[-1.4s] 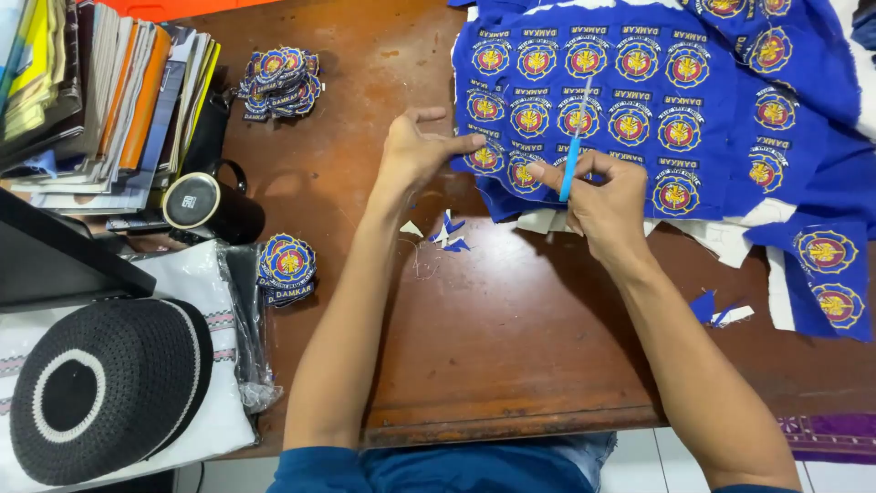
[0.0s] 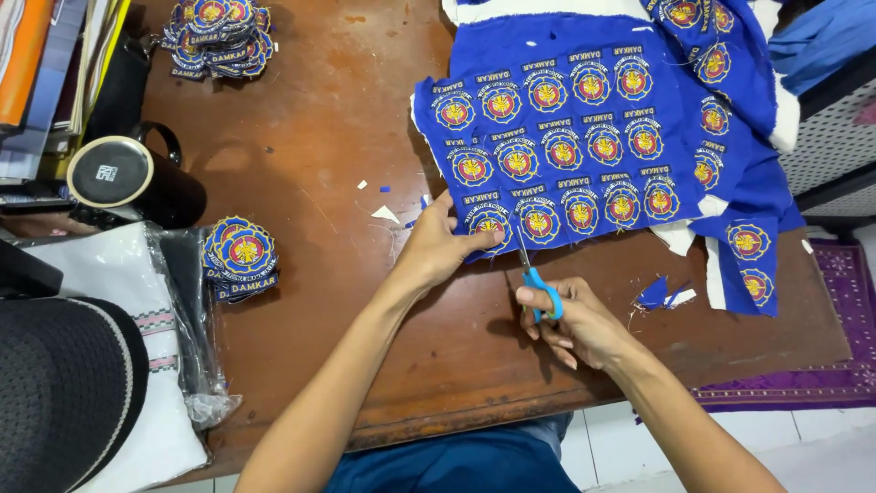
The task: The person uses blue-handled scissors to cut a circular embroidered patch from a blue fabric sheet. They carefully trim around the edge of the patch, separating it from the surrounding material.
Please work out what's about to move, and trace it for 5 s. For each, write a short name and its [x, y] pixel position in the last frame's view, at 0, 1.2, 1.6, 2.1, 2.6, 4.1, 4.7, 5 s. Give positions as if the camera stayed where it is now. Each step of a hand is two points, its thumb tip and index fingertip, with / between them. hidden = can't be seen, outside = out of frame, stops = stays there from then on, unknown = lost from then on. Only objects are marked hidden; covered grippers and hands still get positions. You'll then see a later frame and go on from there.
blue-handled scissors: [531, 275] [535, 257] [535, 255] [536, 255] [541, 251] [536, 258] stops
blue fabric sheet with rows of emblems: [561, 148] [565, 129] [568, 132] [573, 140] [574, 144] stops
single embroidered patch on blue fabric: [489, 229] [493, 219] [499, 221] [501, 227] [505, 231] [506, 235] stops
left hand: [512, 234]/[485, 199] [516, 219]/[489, 184] [521, 224]/[497, 190] [521, 232]/[500, 198] [526, 234]/[505, 203] [517, 215]/[503, 202] [517, 222]/[506, 207] [514, 223]/[504, 206]
right hand: [518, 290]/[529, 323] [515, 281]/[533, 302] [513, 282]/[534, 297] [514, 281]/[534, 298] [520, 269]/[529, 294] [516, 284]/[530, 299] [517, 279]/[533, 293] [521, 288]/[545, 299]

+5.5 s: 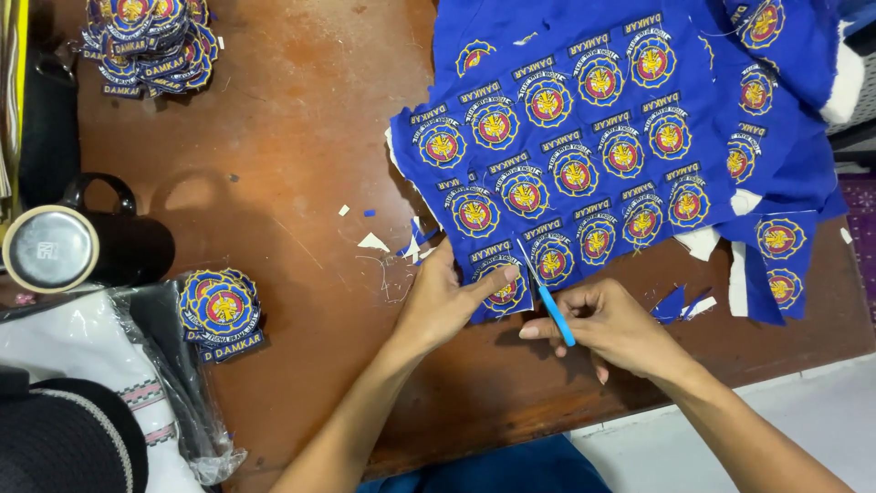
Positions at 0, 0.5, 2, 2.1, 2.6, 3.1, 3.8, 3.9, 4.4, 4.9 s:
blue-handled scissors: [543, 290] [540, 282] [548, 271] [551, 275] [555, 249] [546, 251] [543, 250] [545, 251] [541, 244] [525, 255]
blue fabric sheet with rows of emblems: [575, 174] [564, 182] [550, 191] [552, 188] [554, 186] [553, 188] [555, 187] [553, 191] [545, 195] [542, 199]
single embroidered patch on blue fabric: [501, 286] [496, 289] [489, 291] [487, 290] [486, 289] [487, 290] [481, 293] [479, 296] [472, 302] [478, 306]
left hand: [519, 268]/[500, 233] [501, 249]/[494, 237] [478, 245]/[411, 196] [474, 243]/[467, 206] [495, 264]/[480, 203] [502, 272]/[484, 196] [494, 276]/[483, 202] [492, 279]/[482, 204] [485, 285]/[481, 209] [493, 290]/[489, 215]
right hand: [517, 333]/[552, 346] [528, 318]/[551, 336] [544, 314]/[576, 326] [554, 321]/[574, 327] [570, 291]/[583, 293] [562, 284]/[581, 298] [552, 296]/[587, 283] [556, 300]/[588, 282] [563, 291]/[599, 256] [547, 303]/[587, 254]

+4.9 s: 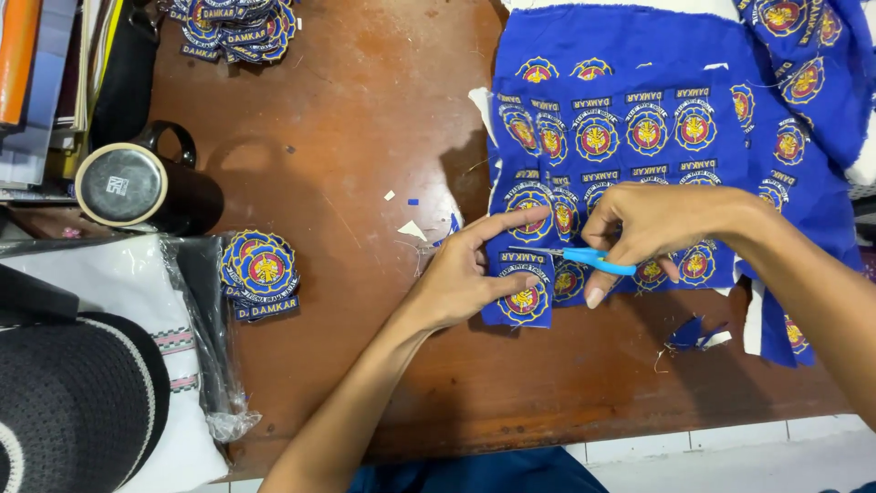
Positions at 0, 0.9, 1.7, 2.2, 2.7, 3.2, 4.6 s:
blue-handled scissors: [569, 255] [545, 258] [611, 241] [583, 122] outside [482, 199] [478, 275]
blue fabric sheet with rows of emblems: [602, 200] [606, 201] [607, 206] [632, 188] [603, 134] [640, 173] [640, 173]
single embroidered patch on blue fabric: [521, 296] [523, 304] [516, 303] [497, 296] [441, 213] [413, 223] [399, 218]
left hand: [539, 282]/[544, 211] [545, 294]/[551, 217] [535, 290]/[534, 202] [504, 284]/[530, 202] [453, 201]/[427, 122] [425, 207]/[406, 182] [438, 220]/[411, 204]
right hand: [585, 303]/[632, 260] [569, 292]/[599, 274] [628, 298]/[673, 263] [561, 155]/[599, 135] [613, 39]/[633, 13] [453, 234]/[485, 235] [454, 309]/[475, 306]

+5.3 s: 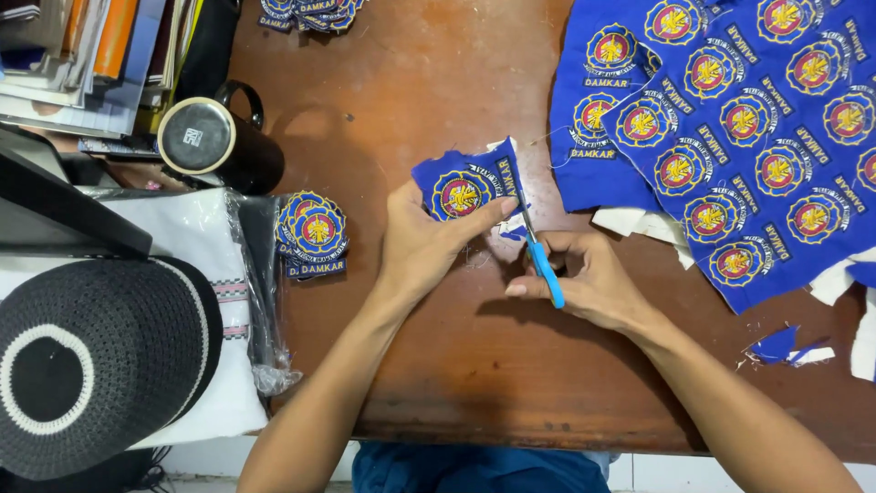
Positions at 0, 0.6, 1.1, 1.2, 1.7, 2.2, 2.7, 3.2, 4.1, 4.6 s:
right hand: [507, 287]/[534, 284] [510, 289]/[536, 286] [514, 293]/[538, 288] [514, 292]/[538, 287] [512, 296]/[534, 294] [512, 298]/[538, 297] stops

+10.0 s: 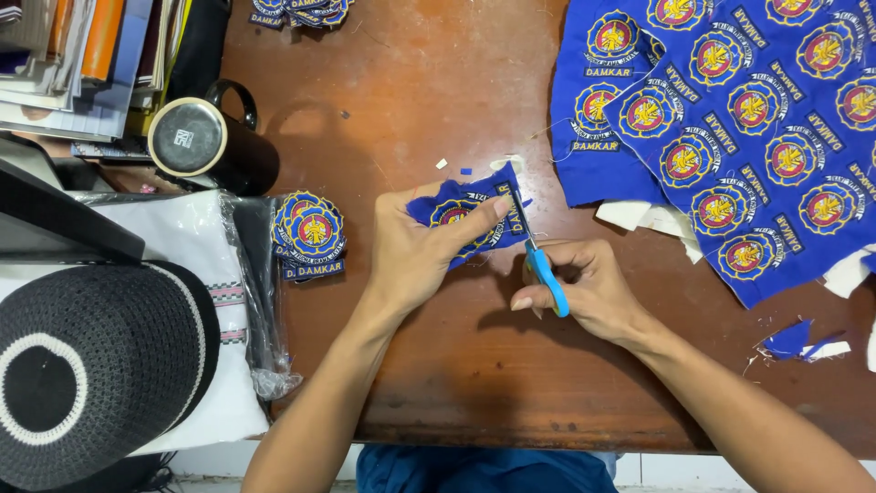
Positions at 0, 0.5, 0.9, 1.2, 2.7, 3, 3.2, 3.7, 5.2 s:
single embroidered patch on blue fabric: [458, 219] [461, 222] [460, 220] [461, 220] [467, 223] [467, 225] [469, 228] stops
left hand: [502, 204]/[492, 194] [505, 209]/[495, 198] [506, 205]/[495, 195] [502, 197]/[492, 193] [506, 200]/[495, 198] [505, 199]/[497, 196] [523, 209]/[515, 203] [511, 205]/[503, 197] [531, 214]/[522, 200]

